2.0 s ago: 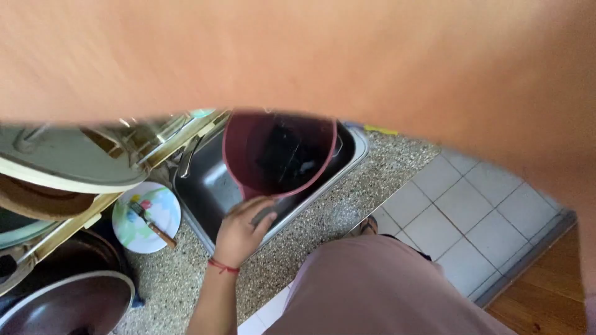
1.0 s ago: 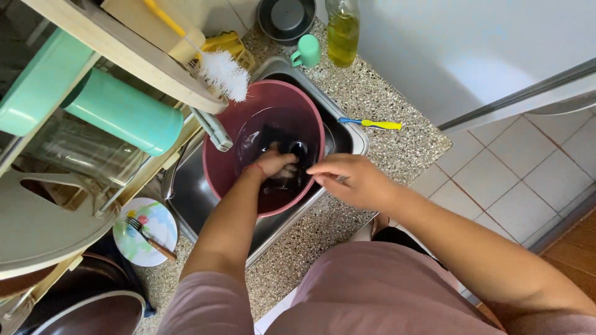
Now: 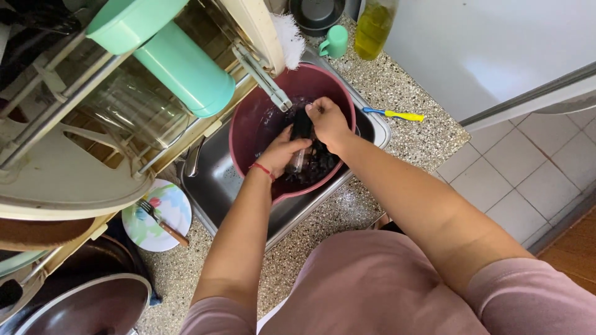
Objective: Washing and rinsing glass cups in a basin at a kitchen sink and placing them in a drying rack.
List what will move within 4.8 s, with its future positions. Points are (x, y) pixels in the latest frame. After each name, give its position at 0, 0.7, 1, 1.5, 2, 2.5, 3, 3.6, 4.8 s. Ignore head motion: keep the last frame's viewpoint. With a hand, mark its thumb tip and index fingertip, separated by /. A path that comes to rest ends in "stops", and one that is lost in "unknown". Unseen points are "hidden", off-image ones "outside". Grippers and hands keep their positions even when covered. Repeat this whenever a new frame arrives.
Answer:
left hand: (314, 139)/(304, 128) (289, 117)/(300, 133) (294, 120)/(306, 128) (284, 116)/(297, 121) (308, 133)/(292, 112) (305, 130)/(297, 109) (284, 115)/(289, 112) (293, 117)/(293, 112) (298, 111)/(298, 113)
right hand: (310, 106)/(311, 113) (293, 128)/(302, 111) (309, 102)/(308, 111) (294, 117)/(304, 111) (297, 114)/(301, 100) (321, 98)/(316, 89) (289, 129)/(301, 102) (312, 91)/(311, 102) (312, 96)/(307, 99)

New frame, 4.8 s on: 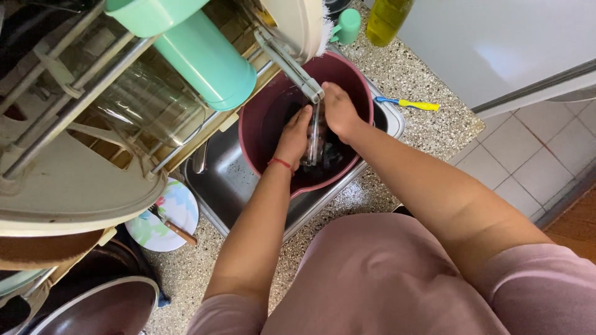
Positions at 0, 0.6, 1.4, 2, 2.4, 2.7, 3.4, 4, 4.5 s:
clear drinking glass: (315, 133) (317, 140) (318, 142) (315, 140) (317, 144) (318, 144) (322, 147) (319, 146) (313, 139)
left hand: (314, 101)/(311, 103) (328, 139)/(315, 131) (319, 153)/(309, 143) (322, 128)/(322, 124) (315, 130)/(310, 123) (329, 125)/(322, 119) (313, 138)/(313, 138) (323, 114)/(319, 120) (298, 95)/(318, 109)
right hand: (324, 85)/(317, 88) (322, 109)/(324, 113) (319, 116)/(321, 117) (308, 110)/(315, 117) (309, 105)/(322, 124) (317, 120)/(323, 127) (322, 119)/(324, 121) (316, 118)/(321, 119) (305, 86)/(308, 97)

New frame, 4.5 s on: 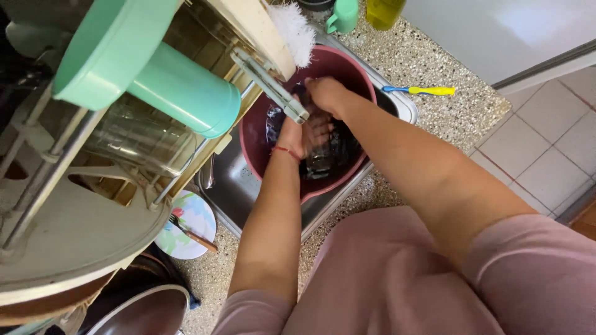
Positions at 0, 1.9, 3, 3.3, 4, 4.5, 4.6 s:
clear drinking glass: (318, 138) (325, 123) (326, 122) (328, 132) (330, 146) (327, 140) (328, 140)
left hand: (297, 95)/(321, 104) (343, 116)/(327, 96) (323, 104)/(312, 89) (336, 116)/(333, 109) (335, 128)/(335, 122) (340, 151)/(328, 140) (342, 150)/(328, 143)
right hand: (303, 85)/(309, 94) (333, 106)/(350, 81) (307, 147)/(310, 116) (324, 118)/(322, 107) (338, 118)/(340, 120) (328, 112)/(334, 109) (327, 113)/(333, 115)

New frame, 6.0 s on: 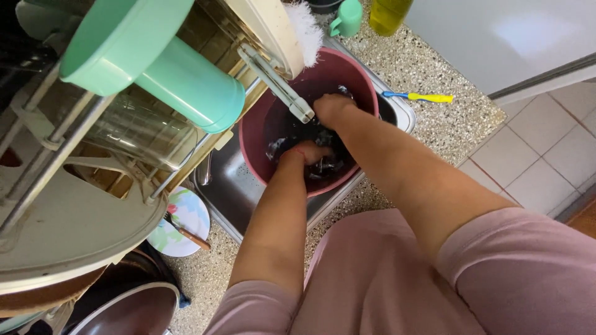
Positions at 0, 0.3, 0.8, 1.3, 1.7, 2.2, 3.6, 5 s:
clear drinking glass: (323, 138) (322, 136) (301, 129) (298, 138) (304, 134) (305, 136) (302, 145) (300, 147)
left hand: (330, 158)/(319, 155) (340, 147)/(332, 148) (317, 151)/(298, 135) (308, 150)/(303, 129) (317, 167)/(287, 125) (315, 167)/(284, 125) (305, 176)/(282, 133) (306, 179)/(282, 133)
right hand: (325, 110)/(330, 115) (317, 113)/(324, 108) (303, 94)/(312, 97) (317, 105)/(313, 94) (310, 111)/(309, 111) (306, 127)/(311, 108) (316, 124)/(309, 116) (315, 124)/(308, 114)

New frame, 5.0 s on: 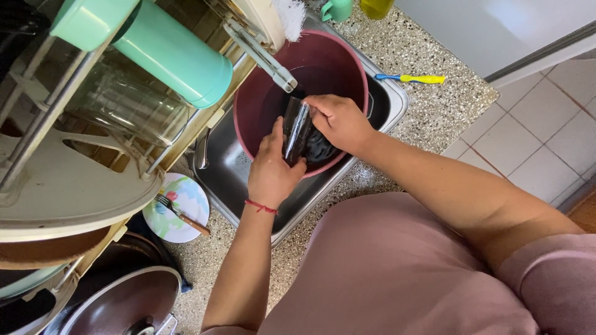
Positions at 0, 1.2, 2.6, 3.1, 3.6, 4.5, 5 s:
clear drinking glass: (296, 131) (291, 123) (290, 115) (289, 122) (296, 126) (294, 122) (305, 124)
left hand: (303, 163)/(279, 118) (308, 151)/(273, 115) (306, 144)/(271, 112) (306, 145)/(284, 120) (305, 155)/(283, 116) (277, 116)/(305, 122) (320, 127)/(313, 127)
right hand: (310, 108)/(303, 98) (304, 118)/(296, 103) (311, 120)/(304, 124) (291, 149)/(272, 129) (303, 117)/(301, 107) (307, 81)/(306, 85) (307, 88)/(310, 90)

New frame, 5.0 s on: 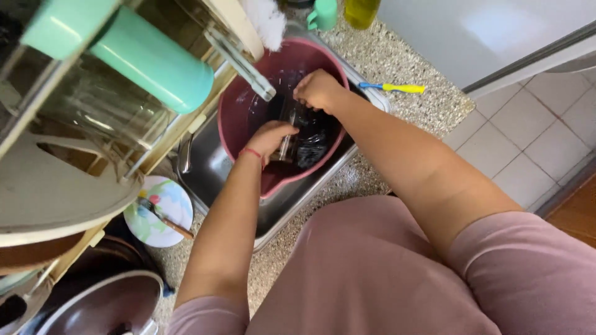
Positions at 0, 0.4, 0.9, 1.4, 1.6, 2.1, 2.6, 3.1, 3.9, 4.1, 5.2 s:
clear drinking glass: (290, 128) (303, 135) (287, 130) (286, 140) (287, 143) (289, 145) (293, 143) (285, 146) (290, 129) (289, 126) (294, 197)
left hand: (304, 131)/(298, 132) (319, 148)/(304, 142) (305, 150)/(288, 143) (303, 163)/(280, 138) (302, 165)/(280, 141) (304, 170)/(284, 140) (299, 170)/(293, 136) (269, 151)/(307, 146) (296, 134)/(281, 121) (297, 126)/(283, 108) (257, 212)/(245, 194)
right hand: (292, 93)/(295, 95) (306, 103)/(310, 105) (293, 105)/(289, 110) (298, 127)/(293, 108) (302, 124)/(295, 111) (304, 118)/(297, 115) (302, 107)/(302, 122) (314, 109)/(302, 109) (290, 139)/(300, 122) (289, 156)/(305, 122) (332, 202)/(308, 198)

